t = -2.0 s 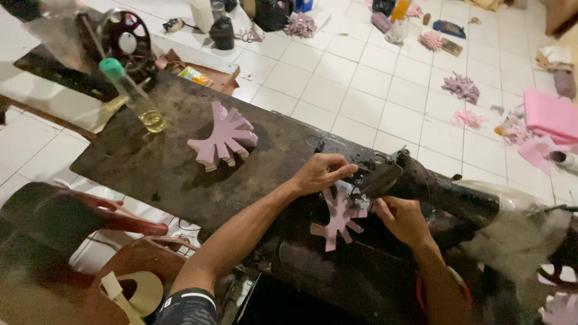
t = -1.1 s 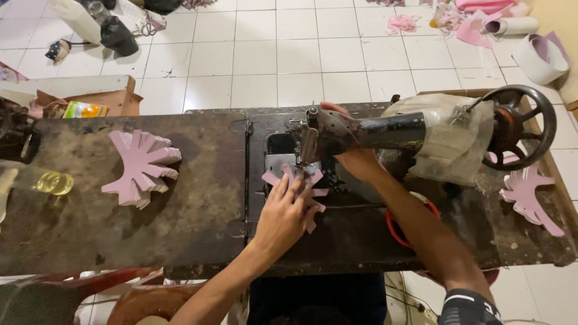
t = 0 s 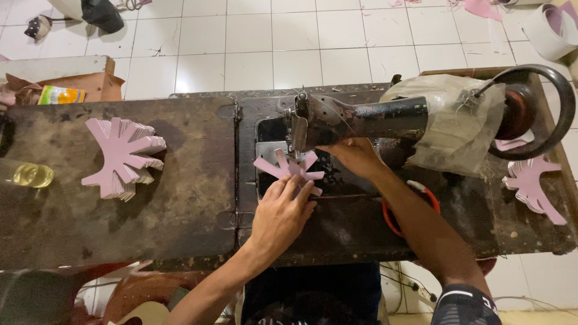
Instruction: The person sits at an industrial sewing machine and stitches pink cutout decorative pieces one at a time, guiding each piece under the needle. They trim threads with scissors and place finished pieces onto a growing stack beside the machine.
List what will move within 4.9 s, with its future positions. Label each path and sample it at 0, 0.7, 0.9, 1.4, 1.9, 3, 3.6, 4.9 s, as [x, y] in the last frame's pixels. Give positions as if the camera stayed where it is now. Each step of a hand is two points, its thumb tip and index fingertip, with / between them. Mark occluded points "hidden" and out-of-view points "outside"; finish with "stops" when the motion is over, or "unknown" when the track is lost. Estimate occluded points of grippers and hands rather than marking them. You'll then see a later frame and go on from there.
pink fan-shaped cutout: [292, 176] [295, 180] [296, 178] [288, 174] [283, 166] [286, 156] [270, 171] [295, 200]
left hand: [313, 204]/[309, 181] [320, 208]/[314, 185] [326, 209]/[316, 185] [303, 203]/[297, 193] [280, 195]/[280, 166] [296, 182]/[291, 159] [297, 199]/[281, 172] [321, 222]/[316, 202]
right hand: [327, 145]/[322, 152] [329, 152]/[323, 145] [329, 154]/[324, 155] [328, 159]/[326, 164] [328, 160]/[324, 161] [326, 165]/[321, 163] [327, 167]/[323, 164] [326, 169]/[329, 178]

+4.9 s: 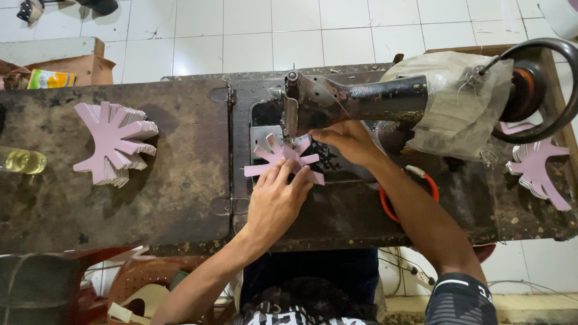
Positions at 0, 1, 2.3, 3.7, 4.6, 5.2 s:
pink fan-shaped cutout: [284, 163] [278, 144] [276, 127] [291, 156] [281, 132] [277, 136]
left hand: [310, 185]/[305, 165] [279, 173]/[275, 156] [283, 149]/[279, 129] [286, 175]/[291, 158] [290, 154]/[280, 129] [287, 152]/[291, 126]
right hand: [317, 136]/[320, 145] [316, 135]/[315, 140] [312, 137]/[312, 144] [313, 137]/[321, 148] [312, 136]/[310, 134] [312, 137]/[314, 146]

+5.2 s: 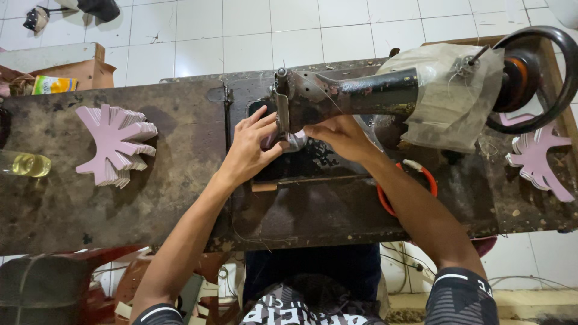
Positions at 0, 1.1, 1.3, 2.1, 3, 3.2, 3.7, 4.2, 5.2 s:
pink fan-shaped cutout: [274, 131] [284, 154] [284, 151] [276, 134] [276, 135] [271, 132] [252, 154] [274, 170] [256, 134]
left hand: [284, 147]/[288, 121] [288, 176]/[285, 157] [288, 175]/[285, 155] [263, 135]/[264, 123] [279, 148]/[282, 125] [277, 146]/[278, 129] [290, 178]/[269, 151] [293, 180]/[283, 162] [275, 152]/[273, 133]
right hand: [308, 131]/[311, 140] [308, 132]/[309, 137] [307, 131]/[309, 139] [308, 132]/[307, 138] [305, 132]/[307, 141] [307, 133]/[307, 139] [306, 133]/[326, 148] [307, 133]/[314, 145] [306, 135]/[318, 150]

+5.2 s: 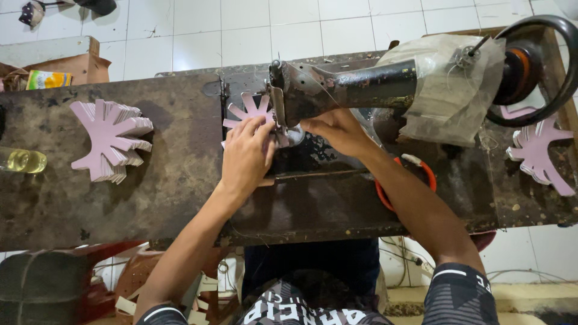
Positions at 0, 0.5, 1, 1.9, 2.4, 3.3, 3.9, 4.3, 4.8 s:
pink fan-shaped cutout: [254, 125] [257, 109] [249, 105] [248, 106] [248, 106] [248, 106] [264, 88] [275, 75] [266, 64]
pink fan-shaped cutout: [107, 138] [107, 138] [107, 138] [267, 191] [289, 183] [285, 175] stops
red-handled scissors: [401, 175] [401, 175] [401, 175] [401, 175] [401, 175] [401, 175] [381, 173] [334, 161] [340, 162]
left hand: [273, 143]/[270, 123] [280, 142]/[275, 121] [262, 140]/[252, 114] [254, 196]/[252, 172] [279, 181]/[270, 155] [276, 176]/[272, 154] [258, 97]/[233, 61] [262, 60]/[250, 44] [239, 48]/[232, 35]
right hand: [304, 125]/[317, 140] [304, 126]/[312, 139] [306, 124]/[303, 115] [316, 119]/[305, 115] [306, 125]/[316, 135] [313, 135]/[327, 142] [384, 205]/[393, 165] [322, 184]/[339, 156] [332, 180]/[350, 168]

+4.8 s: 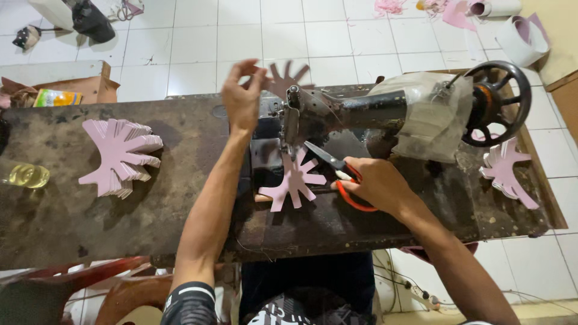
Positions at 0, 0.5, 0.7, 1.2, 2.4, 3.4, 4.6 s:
pink fan-shaped cutout: [285, 83] [308, 149] [426, 231] [552, 179] [515, 174] [513, 176] [506, 170]
left hand: [264, 69]/[258, 59] [245, 150]/[227, 151] [388, 278]/[396, 269] [495, 225]/[511, 204] [490, 192]/[489, 159] [509, 167]/[510, 166] [316, 182]/[314, 174]
right hand: [341, 184]/[356, 174] [349, 239]/[360, 220] [429, 249]/[401, 219] [573, 181]/outside [542, 200]/[548, 189] [531, 203]/[540, 190] [351, 197]/[352, 174]

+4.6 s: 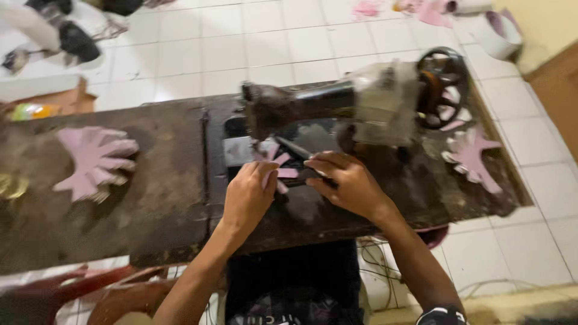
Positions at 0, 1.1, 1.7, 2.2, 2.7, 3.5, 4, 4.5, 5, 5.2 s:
pink fan-shaped cutout: [270, 169] [268, 169] [251, 160] [255, 145] [254, 142] [245, 174] [263, 172] [262, 165] [256, 159] [248, 161]
red-handled scissors: [309, 160] [335, 173] stops
left hand: [276, 172]/[274, 164] [277, 175]/[273, 152] [270, 165]/[262, 155] [243, 153]/[243, 131] [255, 151]/[249, 135] [270, 182]/[248, 156] [267, 179]/[266, 161] [275, 177]/[272, 158] [277, 171]/[268, 163] [259, 172]/[255, 155]
right hand: [308, 183]/[307, 162] [290, 136]/[291, 139] [285, 136]/[282, 138] [282, 136]/[279, 137] [279, 139]/[282, 144] [280, 136]/[280, 139] [280, 138]/[289, 149] [279, 137]/[284, 146] [277, 135]/[276, 135] [279, 137]/[279, 141]

